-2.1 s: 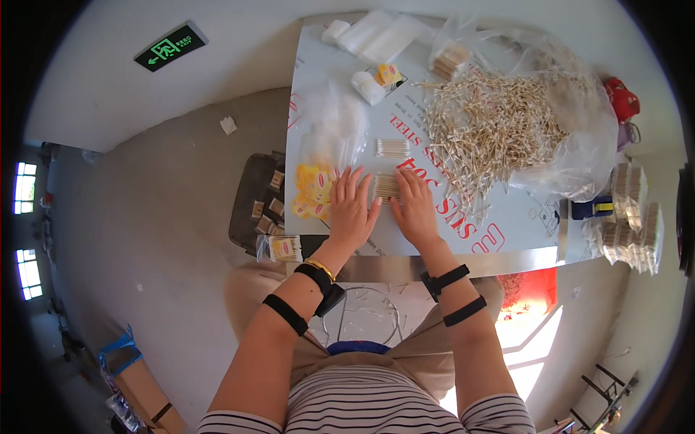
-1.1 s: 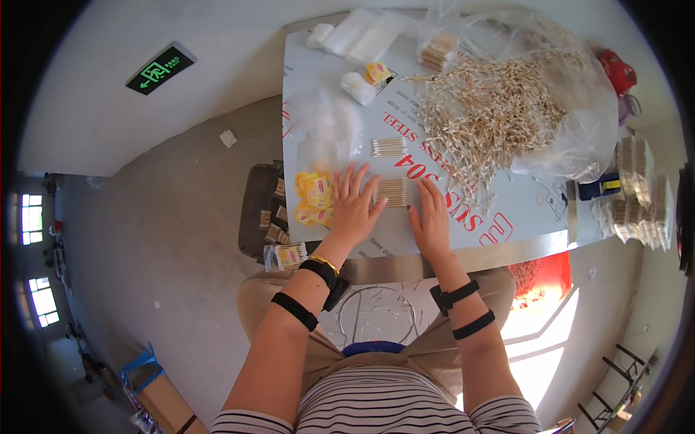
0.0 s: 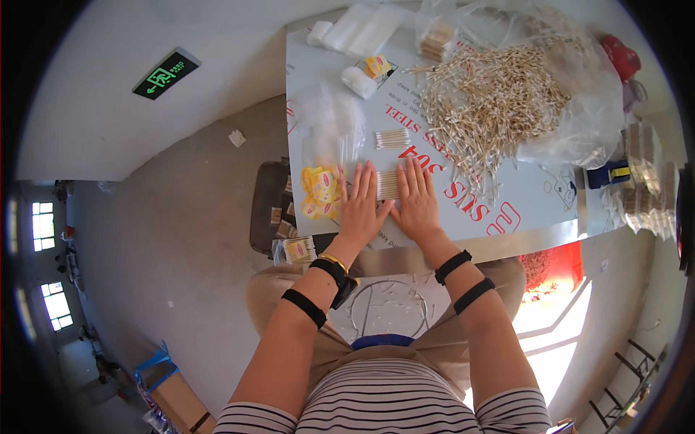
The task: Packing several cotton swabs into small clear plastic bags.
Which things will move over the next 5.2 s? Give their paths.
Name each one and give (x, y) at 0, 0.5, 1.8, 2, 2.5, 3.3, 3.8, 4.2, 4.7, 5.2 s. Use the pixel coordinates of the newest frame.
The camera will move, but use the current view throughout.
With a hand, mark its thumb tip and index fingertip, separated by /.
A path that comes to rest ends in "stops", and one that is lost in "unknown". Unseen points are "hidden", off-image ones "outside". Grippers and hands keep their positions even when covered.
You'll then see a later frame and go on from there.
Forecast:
row of wooden cotton swabs: (388, 186) (373, 204) (320, 243) (324, 242) (314, 244) hidden hidden hidden hidden hidden
small row of wooden cotton swabs: (392, 139) (392, 139) (392, 139) (392, 139) (392, 139) (392, 139) (391, 142) (392, 154) (395, 170) (394, 177)
left hand: (391, 200)/(371, 168) (283, 248)/(270, 231) (288, 230)/(301, 239) (283, 232)/(296, 243) (289, 233)/(298, 238) (394, 206)/(391, 186) (390, 203)/(380, 175) stops
right hand: (387, 200)/(403, 164) (375, 219)/(383, 181) (321, 259)/(326, 225) (332, 262)/(339, 225) (312, 264)/(324, 227) (412, 184)/(416, 161) (390, 155)/(397, 123) (393, 174)/(399, 140) (397, 193)/(403, 160) (410, 178)/(402, 154)

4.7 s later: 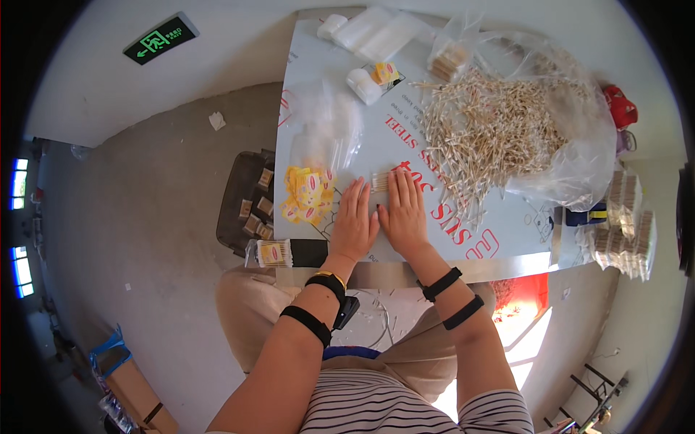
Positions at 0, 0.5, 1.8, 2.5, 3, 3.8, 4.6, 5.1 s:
right hand: (381, 205)/(393, 173) (397, 193)/(394, 167) (397, 209)/(391, 192) (396, 197)/(393, 182) (457, 197)/(457, 186) (431, 159)/(434, 159) (434, 218)/(437, 218) (414, 212)/(416, 211)

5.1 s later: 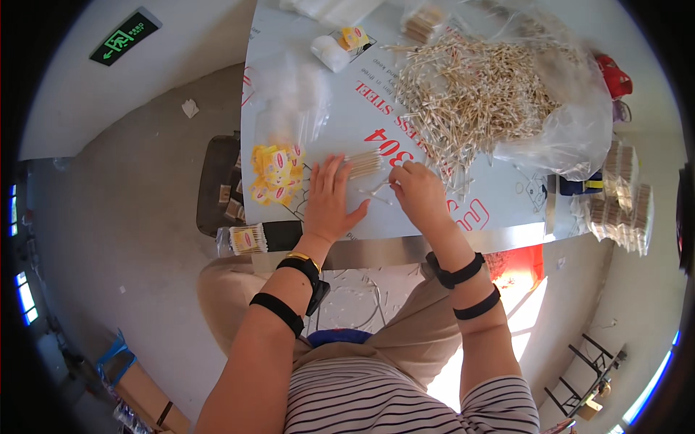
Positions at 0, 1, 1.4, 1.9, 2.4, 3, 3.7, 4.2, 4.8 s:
single cotton swab: (380, 187) (372, 182) (375, 185) (375, 258) (402, 336) hidden hidden hidden hidden
left hand: (364, 199)/(350, 162) (365, 199)/(349, 163) (365, 197)/(350, 163) (360, 255)/(358, 250) (380, 330)/(392, 327) (419, 307)/(420, 293) (367, 177)/(365, 175) (411, 312)/(411, 305) (373, 234)/(374, 213)
right hand: (394, 184)/(396, 183) (385, 176)/(387, 172) (388, 185)/(390, 181) (397, 266)/(400, 261) (406, 344)/(406, 341) (514, 298)/(516, 296) (415, 235)/(417, 231) (424, 314)/(417, 316) (519, 291)/(529, 288)

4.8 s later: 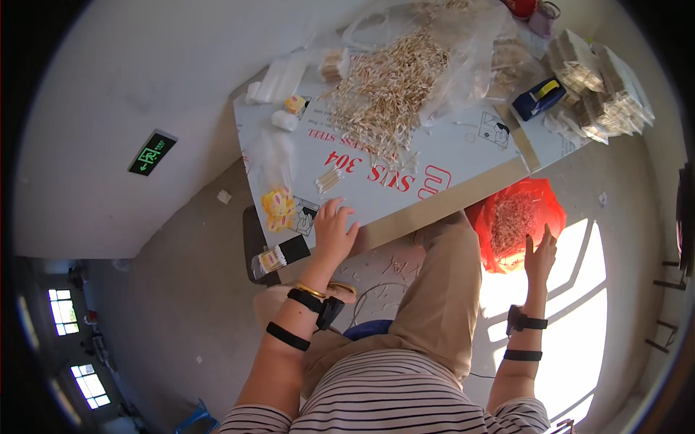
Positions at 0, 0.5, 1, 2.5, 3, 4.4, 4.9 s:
small row of wooden cotton swabs: (329, 180) (331, 176) (332, 180) (343, 183) (339, 190) stops
left hand: (358, 227)/(353, 212) (345, 199)/(349, 179) (375, 192)/(372, 189) (349, 192)/(335, 168) (338, 206)/(318, 182) (348, 206)/(322, 169) (335, 208)/(320, 189)
right hand: (535, 233)/(546, 226) (398, 199)/(399, 187) (409, 180)/(411, 178) (380, 202)/(377, 199) (377, 202)/(371, 189) (375, 191)/(362, 177) (376, 217)/(372, 209)

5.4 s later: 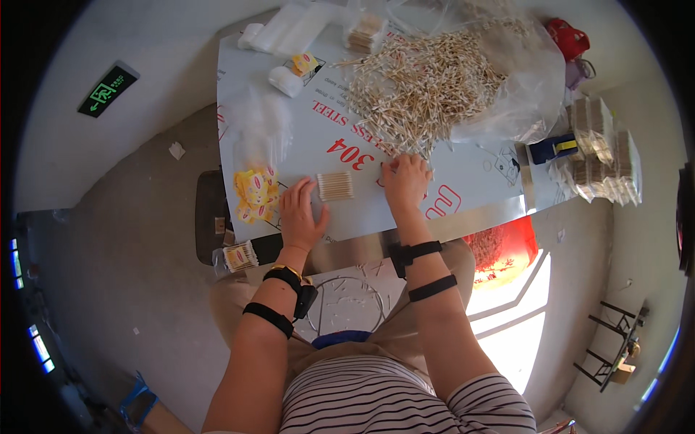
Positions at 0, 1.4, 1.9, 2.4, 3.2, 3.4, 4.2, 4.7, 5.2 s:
single cotton swab: hidden hidden hidden hidden (362, 270) (369, 266) (357, 251) (350, 236) (363, 222)
single cotton swab: hidden hidden hidden hidden hidden hidden hidden (413, 174) (380, 214)
left hand: (324, 205)/(314, 181) (327, 206)/(313, 178) (328, 206)/(312, 179) (318, 195)/(307, 182) (348, 272)/(345, 271) (354, 267)/(350, 267) (353, 263)/(350, 258) (350, 248)/(354, 244) (364, 233)/(370, 227)
right hand: (384, 166)/(394, 166) (376, 167)/(372, 165) (347, 168)/(347, 162) (337, 176)/(340, 174) (373, 273)/(376, 267) (385, 267)/(387, 264) (364, 252)/(365, 245) (417, 184)/(421, 184) (385, 227)/(385, 224)

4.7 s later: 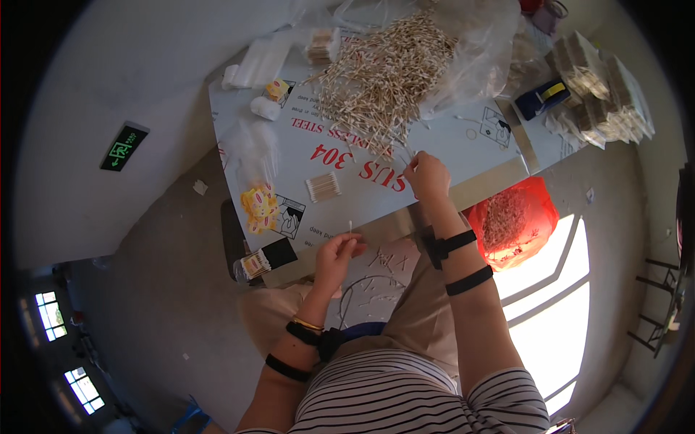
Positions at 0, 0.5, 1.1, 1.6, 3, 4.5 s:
single cotton swab: (352, 229) (361, 215) hidden hidden hidden hidden
single cotton swab: (405, 161) (376, 204) (499, 230) hidden hidden hidden
left hand: (353, 240)/(358, 237) (363, 224)/(370, 218) (478, 238)/(484, 218) (413, 206)/(411, 195) (349, 257)/(349, 254) (359, 315)/(344, 281)
right hand: (411, 169)/(415, 169) (383, 215)/(384, 213) (485, 231)/(486, 227) (521, 217)/(530, 208) (376, 265)/(372, 264) (527, 232)/(536, 222)

